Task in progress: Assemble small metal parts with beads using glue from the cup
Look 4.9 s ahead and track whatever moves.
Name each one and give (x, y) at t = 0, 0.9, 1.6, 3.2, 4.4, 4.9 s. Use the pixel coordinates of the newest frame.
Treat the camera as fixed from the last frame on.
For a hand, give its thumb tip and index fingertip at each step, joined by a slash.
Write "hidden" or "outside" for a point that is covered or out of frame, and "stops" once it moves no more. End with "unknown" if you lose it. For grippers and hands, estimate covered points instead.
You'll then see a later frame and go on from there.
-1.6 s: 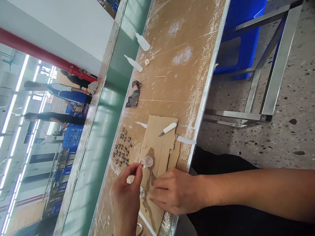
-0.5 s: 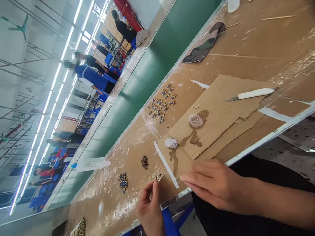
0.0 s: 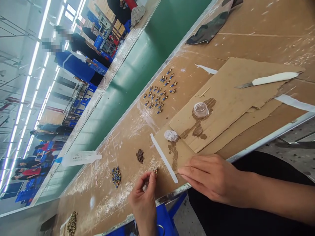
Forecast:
blue bead piece with gold fitting: (154, 171) (155, 169) (155, 169) (158, 178) hidden hidden
small bronze metal cap: (157, 170) (157, 170) (157, 170) (161, 177) hidden hidden
small bronze metal cap: hidden hidden hidden hidden (129, 169) (136, 174)
left hand: (155, 175)/(152, 174) (157, 172)/(154, 173) (157, 174)/(154, 172) (156, 179)/(152, 177) (133, 166)/(138, 163) (146, 176)/(151, 174)
right hand: (187, 176)/(182, 176) (187, 176)/(183, 174) (188, 176)/(182, 175) (185, 179)/(177, 176) (192, 170)/(181, 170) (189, 169)/(180, 171)

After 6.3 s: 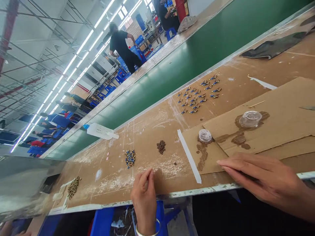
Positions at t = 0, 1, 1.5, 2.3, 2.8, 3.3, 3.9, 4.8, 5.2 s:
blue bead piece with gold fitting: hidden hidden (129, 167) (190, 157) (275, 101) (275, 102) (239, 109) (169, 163) (170, 163)
left hand: (156, 175)/(156, 170) (142, 173)/(143, 169) (130, 167)/(131, 171) (191, 165)/(181, 158) (281, 102)/(264, 107) (281, 99)/(264, 106) (248, 111)/(225, 113) (146, 172)/(142, 165) unknown
right hand: (231, 166)/(222, 165) (235, 168)/(222, 166) (236, 169)/(222, 165) (244, 165)/(232, 165) (239, 163)/(238, 165) (234, 161)/(239, 165) (249, 162)/(245, 165) (242, 166)/(232, 165) (242, 167)/(234, 164)

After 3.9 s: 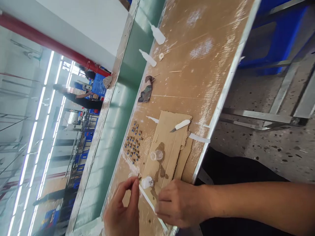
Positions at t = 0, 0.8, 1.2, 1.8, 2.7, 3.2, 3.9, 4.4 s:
blue bead piece with gold fitting: (139, 176) (153, 225) (153, 225) (152, 224) (149, 224) outside outside outside
small bronze metal cap: (154, 224) (154, 224) (154, 224) (153, 223) (151, 224) outside outside outside
left hand: (138, 182)/(136, 182) outside unknown
right hand: (158, 219)/(166, 214) (161, 222)/(160, 222) (161, 222)/(159, 220) (162, 222)/(160, 219) (161, 220)/(161, 218) outside outside (165, 227)/(158, 229)

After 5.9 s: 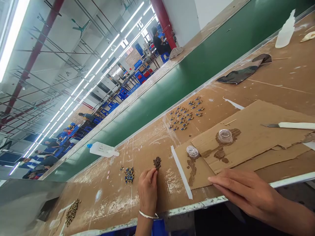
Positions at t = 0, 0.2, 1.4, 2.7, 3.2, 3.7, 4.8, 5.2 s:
blue bead piece with gold fitting: (122, 168) (122, 168) (122, 168) (122, 168) (123, 169) (127, 167) (219, 129) (226, 126)
small bronze metal cap: (157, 168) (157, 168) (173, 177) stops
left hand: (155, 172)/(158, 170) (156, 171)/(159, 171) (172, 179)/(174, 182) (134, 187)/(135, 185) (124, 166)/(122, 164) (127, 168)/(125, 166) (234, 130)/(225, 130) (243, 123)/(232, 128)

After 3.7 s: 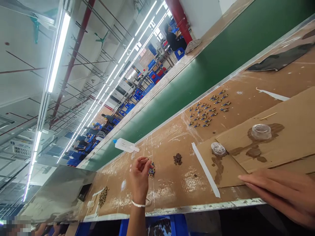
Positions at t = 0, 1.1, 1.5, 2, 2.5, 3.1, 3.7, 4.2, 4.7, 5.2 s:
blue bead piece with gold fitting: (149, 160) (291, 114) (307, 110) outside (246, 129) (200, 169) (200, 168) (200, 168) (203, 167) (205, 167)
left hand: (149, 160)/(147, 159) (274, 122)/(261, 123) (287, 114)/(271, 120) (287, 114)/(275, 120) (233, 134)/(215, 134) (195, 173)/(190, 175) (196, 173)/(191, 174) (195, 173)/(190, 173) (199, 171)/(194, 173) (199, 170)/(195, 173)
right hand: (255, 182)/(242, 179) (249, 177)/(257, 180) (254, 176)/(262, 179) (251, 177)/(260, 178) (266, 177)/(265, 179) (244, 186)/(237, 185) (244, 185)/(236, 182) stops

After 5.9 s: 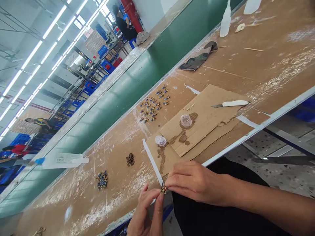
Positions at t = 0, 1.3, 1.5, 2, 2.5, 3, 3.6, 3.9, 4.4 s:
blue bead piece with gold fitting: (163, 189) (141, 177) (137, 174) (133, 119) stops
small bronze metal cap: (165, 189) (146, 173) (142, 170) (137, 119) hidden hidden hidden hidden hidden
small bronze metal cap: hidden hidden hidden hidden hidden (126, 168) (143, 175) (142, 172) (143, 175)
right hand: (171, 188)/(168, 187) (172, 195)/(166, 193) (174, 185)/(166, 186) (175, 175)/(166, 178) (176, 179)/(166, 179) (176, 181)/(166, 182) (176, 179)/(168, 178) stops

